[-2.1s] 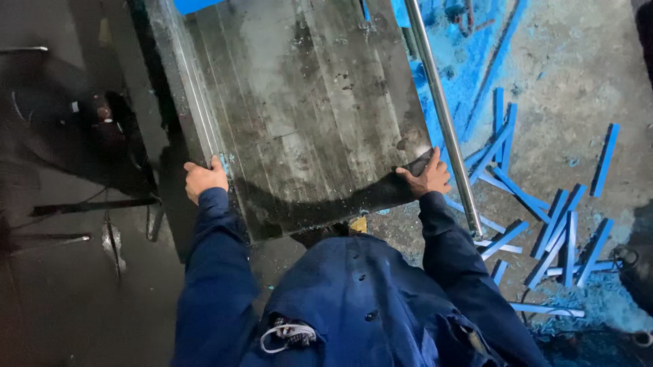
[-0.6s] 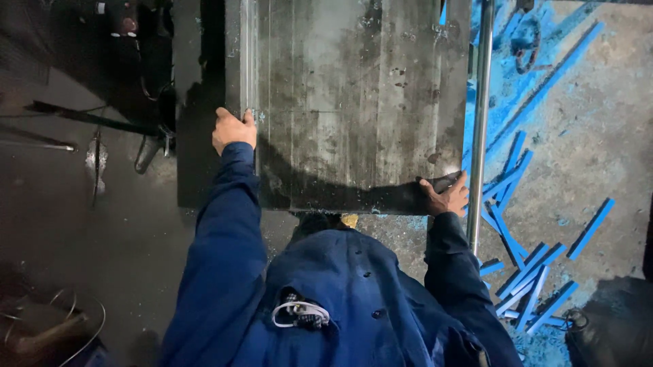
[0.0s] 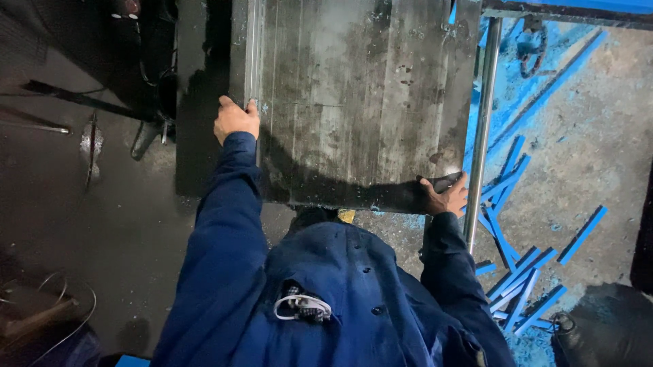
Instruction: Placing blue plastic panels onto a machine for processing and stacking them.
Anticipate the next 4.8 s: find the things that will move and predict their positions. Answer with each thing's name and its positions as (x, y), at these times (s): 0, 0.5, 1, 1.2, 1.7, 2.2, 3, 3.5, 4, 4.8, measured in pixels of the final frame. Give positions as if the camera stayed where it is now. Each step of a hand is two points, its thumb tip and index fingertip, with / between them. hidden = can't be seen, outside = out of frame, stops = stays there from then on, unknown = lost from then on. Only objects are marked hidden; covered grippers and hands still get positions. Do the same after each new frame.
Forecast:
blue plastic panel: outside outside outside outside outside outside (355, 20) (355, 82) (355, 147) (362, 162)
left hand: (253, 102)/(228, 105) (253, 103)/(229, 106) (259, 102)/(224, 79) (301, 71)/(278, 44) outside outside (330, 37)/(314, 9) (324, 115)/(309, 87) (299, 204)/(277, 181) (277, 214)/(259, 200)
right hand: (420, 182)/(468, 173) (421, 183)/(467, 174) (422, 182)/(470, 174) (405, 141)/(435, 123) outside outside (378, 38)/(397, 16) (372, 115)/(391, 94) (391, 203)/(412, 187) (443, 226)/(438, 230)

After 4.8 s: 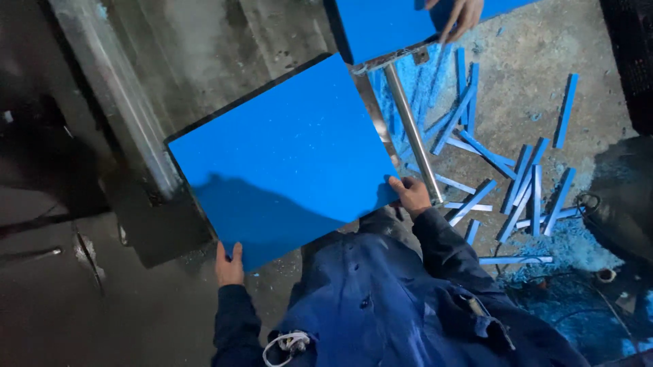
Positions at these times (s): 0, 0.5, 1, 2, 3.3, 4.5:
blue plastic panel: (286, 158) (328, 151) (416, 49) outside stops
left hand: (239, 243)/(219, 237) (286, 242)/(264, 242) (371, 136)/(352, 121) (214, 174)/(186, 171) (157, 166)/(129, 175) (158, 166)/(130, 175)
right hand: (393, 179)/(395, 183) (434, 163)/(438, 167) (521, 90)/(514, 92) (431, 151)/(443, 139) (352, 171)/(369, 141) (350, 172)/(369, 141)

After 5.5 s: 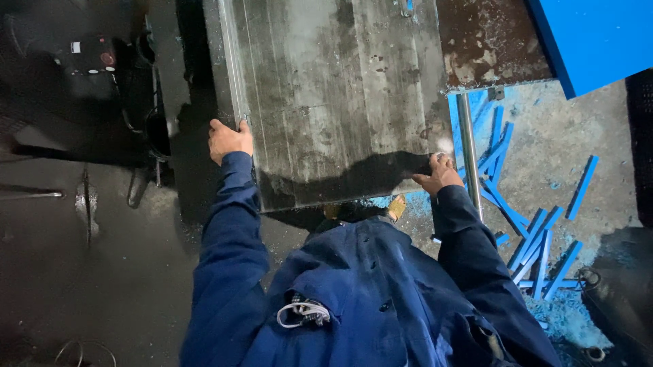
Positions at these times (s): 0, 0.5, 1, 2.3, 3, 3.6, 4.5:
left hand: (243, 122)/(216, 125) (243, 122)/(217, 126) (243, 122)/(217, 126) (243, 123)/(217, 125) (243, 122)/(215, 124) (242, 116)/(214, 113) (243, 106)/(217, 107)
right hand: (412, 176)/(434, 154) (412, 177)/(435, 154) (413, 178)/(435, 153) (414, 177)/(433, 155) (415, 177)/(434, 154) (397, 144)/(409, 133) (298, 11)/outside

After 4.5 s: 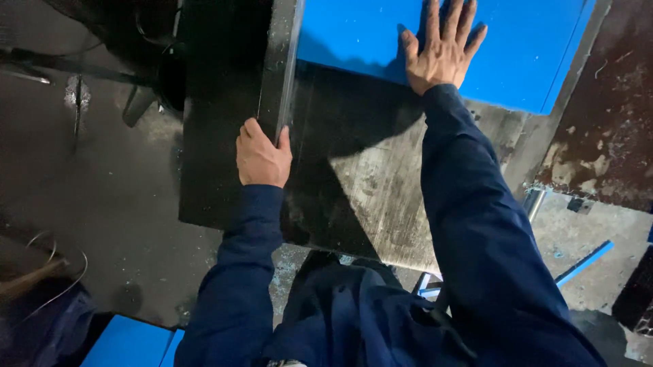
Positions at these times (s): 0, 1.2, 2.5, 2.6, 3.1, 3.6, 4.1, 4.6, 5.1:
blue plastic panel: (434, 43) (416, 165) (480, 272) (520, 263) outside outside outside hidden hidden
narrow blue plastic strip: (569, 56) (569, 56) (569, 56) (569, 56) (569, 56) (591, 90) (560, 239) (406, 312) (406, 312)
left hand: (283, 128)/(251, 122) (326, 190)/(310, 171) (326, 274)/(325, 283) (353, 264)/(352, 276) (579, 226)/(558, 220) (553, 172)/(536, 160) (494, 287)/(488, 275) (444, 361)/(458, 344) (383, 360)/(384, 349)
right hand: (404, 31)/outside (364, 201)/(388, 173) (540, 315)/(537, 317) (580, 319)/(570, 317) outside (469, 323)/(472, 327) (492, 333)/(490, 333) (359, 364)/outside outside

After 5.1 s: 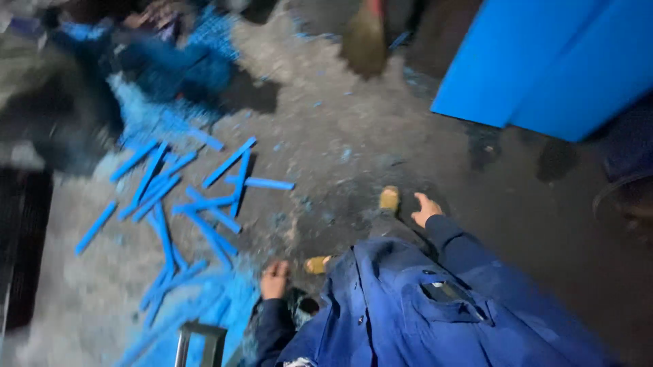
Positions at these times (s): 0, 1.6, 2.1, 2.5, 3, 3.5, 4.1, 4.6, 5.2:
long blue plastic panel: (505, 56) outside outside (574, 5) (581, 45) (487, 67) (420, 186) (449, 182) (400, 189)
left hand: (284, 262)/(283, 260) outside outside unknown

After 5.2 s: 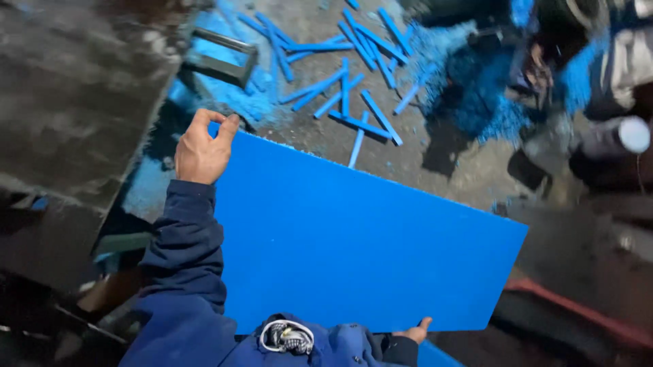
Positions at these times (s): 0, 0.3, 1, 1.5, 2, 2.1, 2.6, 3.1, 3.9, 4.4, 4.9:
long blue plastic panel: (357, 245) (306, 146) (196, 41) (179, 8) outside outside outside outside outside stops
left hand: (236, 119)/(220, 123) (114, 70)/(105, 83) (18, 214)/(37, 232) (104, 197)/(119, 217) (126, 64)/(142, 90) (125, 27)/(135, 55) (132, 66)/(128, 90) (68, 184)/(45, 214) outside outside outside
right hand: (433, 316)/(420, 298) (431, 208)/(418, 196) (296, 13)/(288, 26) outside/(272, 5) outside/(275, 14) outside/(271, 2) outside (263, 10)/(265, 7) (181, 49)/(187, 25) (196, 50)/(194, 41) (147, 25)/(172, 42)

